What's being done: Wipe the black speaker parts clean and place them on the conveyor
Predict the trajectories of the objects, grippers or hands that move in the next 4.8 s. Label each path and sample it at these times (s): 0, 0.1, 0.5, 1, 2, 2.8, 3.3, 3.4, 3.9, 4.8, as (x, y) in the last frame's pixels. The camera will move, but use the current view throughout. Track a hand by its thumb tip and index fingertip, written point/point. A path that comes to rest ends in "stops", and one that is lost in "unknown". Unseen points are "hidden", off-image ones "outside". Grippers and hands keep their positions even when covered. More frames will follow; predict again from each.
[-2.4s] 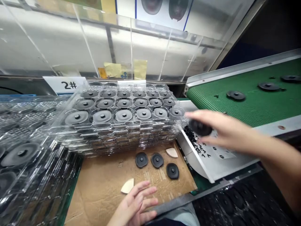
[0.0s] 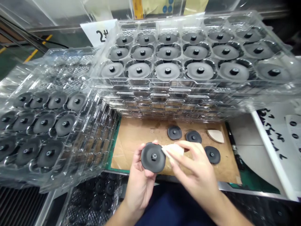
black oval speaker part: (153, 158) (153, 157) (154, 155) (153, 158) (161, 166) (169, 174) (176, 182) (170, 176) (161, 159) (167, 161)
cream wedge-shaped sponge: (173, 151) (165, 172) (174, 145) (161, 164) (165, 171) (192, 173) (178, 157) (183, 149) (176, 159) (169, 180)
left hand: (154, 168)/(144, 146) (151, 171)/(144, 146) (155, 169)/(146, 146) (156, 169)/(147, 146) (165, 168)/(162, 150) unknown
right hand: (173, 166)/(163, 158) (171, 172)/(159, 164) (175, 157)/(165, 148) (167, 171)/(152, 159) (161, 169)/(151, 170) (196, 178)/(182, 176) (185, 158)/(171, 155) (181, 149)/(174, 141) (178, 160)/(172, 155) (177, 181)/(162, 171)

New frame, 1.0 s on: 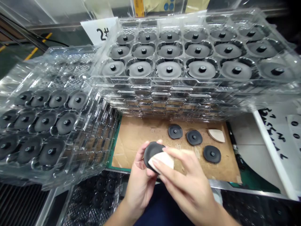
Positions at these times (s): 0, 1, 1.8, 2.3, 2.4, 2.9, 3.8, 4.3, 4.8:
black oval speaker part: (154, 156) (162, 164) (170, 172) (177, 180) (172, 174) (162, 157) (168, 159) (166, 163) (156, 157)
cream wedge-shaped sponge: (162, 162) (166, 168) (194, 171) (179, 155) (184, 147) (177, 157) (171, 177) (188, 172) (174, 166)
left hand: (157, 167)/(148, 144) (165, 166)/(163, 149) unknown
right hand: (168, 168)/(153, 157) (162, 167)/(152, 168) (197, 176)/(183, 173) (186, 156)/(173, 153) (182, 147)/(174, 139) (178, 158)/(173, 153) (178, 178)/(164, 168) (188, 184)/(175, 176) (176, 162)/(171, 160)

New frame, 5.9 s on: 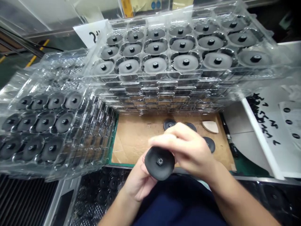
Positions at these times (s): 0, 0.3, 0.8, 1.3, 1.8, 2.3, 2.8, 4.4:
black oval speaker part: (159, 162) (153, 162) (158, 168) (150, 163) (143, 158) (150, 153) (152, 161) (156, 180)
cream wedge-shaped sponge: hidden hidden (164, 153) (165, 151) (165, 149) (143, 167) (163, 159) hidden
left hand: (158, 165)/(162, 147) (145, 161)/(154, 144) (158, 165)/(167, 152) unknown
right hand: (167, 148)/(153, 150) (175, 155)/(170, 151) (163, 157)/(151, 159) (158, 164)/(143, 169) (166, 147)/(162, 146) (149, 168)/(137, 161) (169, 162)/(158, 158) (159, 169)/(143, 171)

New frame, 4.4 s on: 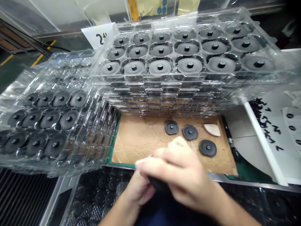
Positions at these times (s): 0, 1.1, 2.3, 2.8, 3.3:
black oval speaker part: (159, 179) (153, 159) (156, 156) (159, 164) (158, 175)
cream wedge-shaped sponge: hidden (156, 171) (152, 168) (172, 157) hidden
left hand: (156, 165)/(166, 152) (150, 162)/(152, 141) (154, 168)/(157, 143) (154, 174)/(160, 147) (143, 180)/(161, 157)
right hand: (163, 167)/(147, 168) (161, 171)/(149, 168) (161, 172)/(148, 164) (176, 163)/(164, 156) (159, 157)/(145, 159)

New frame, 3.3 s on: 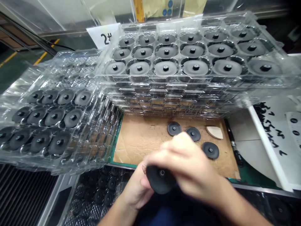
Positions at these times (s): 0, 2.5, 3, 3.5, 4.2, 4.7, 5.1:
black oval speaker part: (161, 175) (237, 21) stops
black oval speaker part: hidden hidden hidden (201, 185) (155, 186) (131, 153) (141, 150)
cream wedge-shaped sponge: hidden hidden (160, 150) (160, 150) (160, 150) (159, 155) (166, 147)
left hand: (149, 179)/(165, 157) outside unknown

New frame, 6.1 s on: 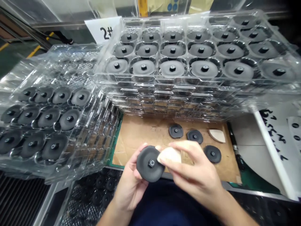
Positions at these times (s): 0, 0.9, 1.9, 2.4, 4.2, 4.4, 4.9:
black oval speaker part: (150, 164) (155, 158) (155, 157) (155, 146) hidden (169, 174) (160, 157)
cream wedge-shaped sponge: (170, 157) (170, 174) (164, 156) (186, 175) hidden (178, 153) (175, 158)
left hand: (143, 167)/(145, 145) (160, 171)/(141, 146) (161, 162)/(147, 143) (144, 150)/(149, 135) unknown
right hand: (173, 160)/(161, 156) (176, 172)/(165, 164) (165, 163)/(153, 153) (187, 163)/(178, 166) (184, 175)/(166, 178) (179, 151)/(173, 141) (177, 157)/(172, 152)

